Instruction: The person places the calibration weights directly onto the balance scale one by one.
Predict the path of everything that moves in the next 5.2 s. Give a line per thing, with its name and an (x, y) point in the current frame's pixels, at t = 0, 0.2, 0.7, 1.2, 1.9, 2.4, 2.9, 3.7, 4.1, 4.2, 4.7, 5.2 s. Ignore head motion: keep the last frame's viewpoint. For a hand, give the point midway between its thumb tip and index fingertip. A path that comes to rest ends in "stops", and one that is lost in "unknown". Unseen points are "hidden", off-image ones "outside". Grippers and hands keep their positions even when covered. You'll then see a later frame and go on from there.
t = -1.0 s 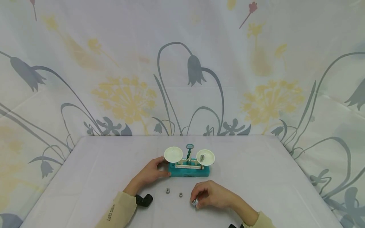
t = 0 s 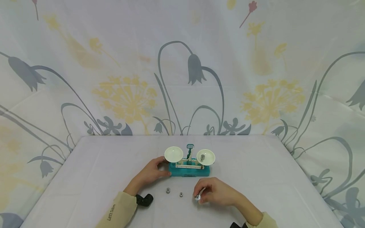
large silver calibration weight: (197, 197) (198, 196) (199, 190) (201, 185) (204, 178) (207, 172) (210, 164) (211, 156) (209, 157) (209, 157) stops
right hand: (198, 198) (198, 196) (200, 191) (201, 186) (205, 179) (207, 172) (210, 163) (211, 154) (209, 156) (209, 157) (209, 158) (208, 160)

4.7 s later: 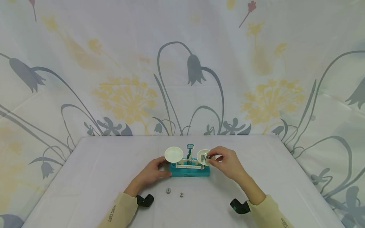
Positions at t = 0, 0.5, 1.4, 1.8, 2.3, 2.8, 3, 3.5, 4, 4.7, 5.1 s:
right hand: (209, 158) (208, 159) (210, 158) (213, 156) (218, 157) (218, 160) (217, 162) (213, 164) (209, 165) stops

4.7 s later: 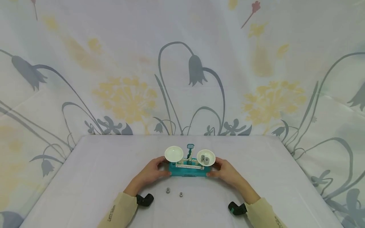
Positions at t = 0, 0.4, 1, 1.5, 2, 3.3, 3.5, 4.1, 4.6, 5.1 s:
left hand: (174, 166) (173, 165) (167, 164) (164, 171) (167, 180) (171, 188) stops

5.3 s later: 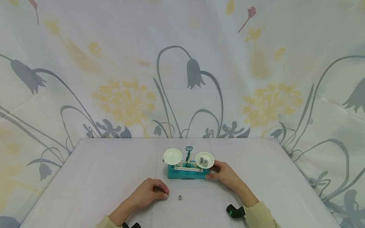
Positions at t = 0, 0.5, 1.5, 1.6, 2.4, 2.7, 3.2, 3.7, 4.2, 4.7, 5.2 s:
medium silver calibration weight: (167, 194) (167, 193) (166, 188) (166, 187) (165, 182) (165, 179) (164, 173) (165, 167) (166, 162) (168, 158) (169, 156)
left hand: (170, 193) (170, 191) (169, 187) (169, 186) (167, 181) (167, 178) (166, 171) (167, 166) (168, 162) (170, 157) (171, 155)

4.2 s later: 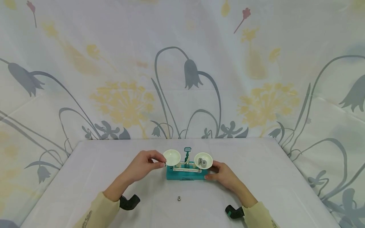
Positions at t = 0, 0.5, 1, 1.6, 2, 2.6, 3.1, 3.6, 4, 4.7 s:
medium silver calibration weight: (165, 163) (166, 159) (168, 157) (170, 157) (171, 157) (172, 160) stops
left hand: (167, 163) (169, 158) (170, 156) (172, 156) (173, 157) (175, 159) (176, 159) (175, 158) (171, 157) (166, 163)

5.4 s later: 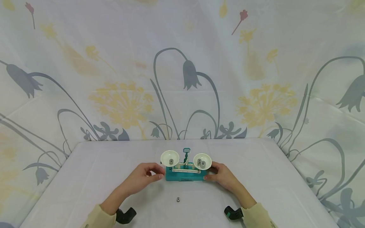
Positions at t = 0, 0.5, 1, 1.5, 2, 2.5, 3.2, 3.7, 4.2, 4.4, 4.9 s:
left hand: (166, 174) (168, 181) (172, 188) (178, 197) (180, 198) (180, 197) (180, 200) (180, 200) stops

